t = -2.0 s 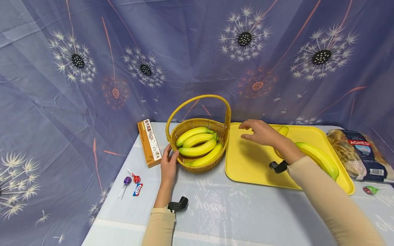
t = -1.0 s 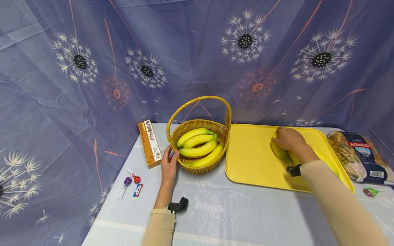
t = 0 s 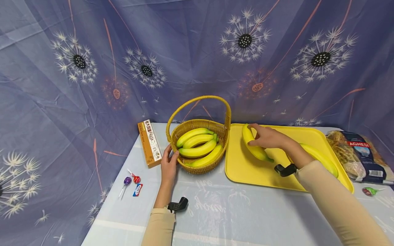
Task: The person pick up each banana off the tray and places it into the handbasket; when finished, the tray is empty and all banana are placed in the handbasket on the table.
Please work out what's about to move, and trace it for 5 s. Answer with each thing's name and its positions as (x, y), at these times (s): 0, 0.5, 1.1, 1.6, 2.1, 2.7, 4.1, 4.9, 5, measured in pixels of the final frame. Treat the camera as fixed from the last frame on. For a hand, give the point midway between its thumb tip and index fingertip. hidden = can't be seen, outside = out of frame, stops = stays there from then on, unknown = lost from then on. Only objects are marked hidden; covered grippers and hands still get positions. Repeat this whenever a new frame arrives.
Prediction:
yellow banana: (254, 148) (235, 148) (207, 137) (193, 139) (186, 143) (181, 145) stops
right hand: (249, 136) (230, 137) (202, 125) (191, 127) (187, 131) (184, 134) (186, 134) (251, 146) (262, 148)

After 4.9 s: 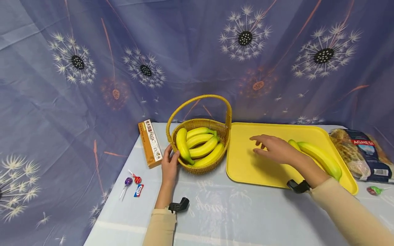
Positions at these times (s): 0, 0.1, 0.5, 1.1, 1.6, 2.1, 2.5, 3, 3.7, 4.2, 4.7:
yellow banana: (294, 145) (294, 146) (294, 152) (296, 157) (291, 158) (274, 156) (256, 154) (234, 147) (210, 131) (200, 132) (194, 139)
right hand: (252, 146) (263, 147) (297, 158) (299, 161) (293, 154) (277, 149) (257, 147) (235, 139) (209, 123) (198, 122) (193, 131)

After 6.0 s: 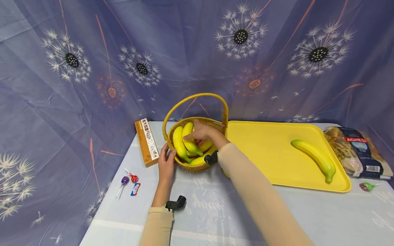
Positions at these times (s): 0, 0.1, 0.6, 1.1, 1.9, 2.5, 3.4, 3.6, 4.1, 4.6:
yellow banana: (318, 156) (318, 156) (318, 156) (318, 156) (318, 156) (313, 158) (299, 157) (292, 156) (277, 150) (260, 147)
right hand: (189, 128) (189, 127) (192, 128) (212, 133) (287, 143) (314, 153) (297, 146) (290, 147) (274, 143) (256, 140)

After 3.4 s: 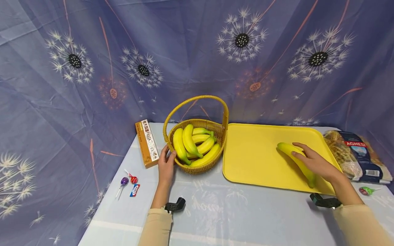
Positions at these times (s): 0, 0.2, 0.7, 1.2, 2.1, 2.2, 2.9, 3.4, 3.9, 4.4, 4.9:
yellow banana: (299, 160) (291, 159) (276, 153) (260, 149) (230, 137) (228, 136) (209, 130) (205, 135) (198, 138) stops
right hand: (296, 149) (290, 150) (274, 145) (256, 142) (224, 127) (222, 125) (204, 118) (203, 119) (197, 122) (196, 129) (196, 126)

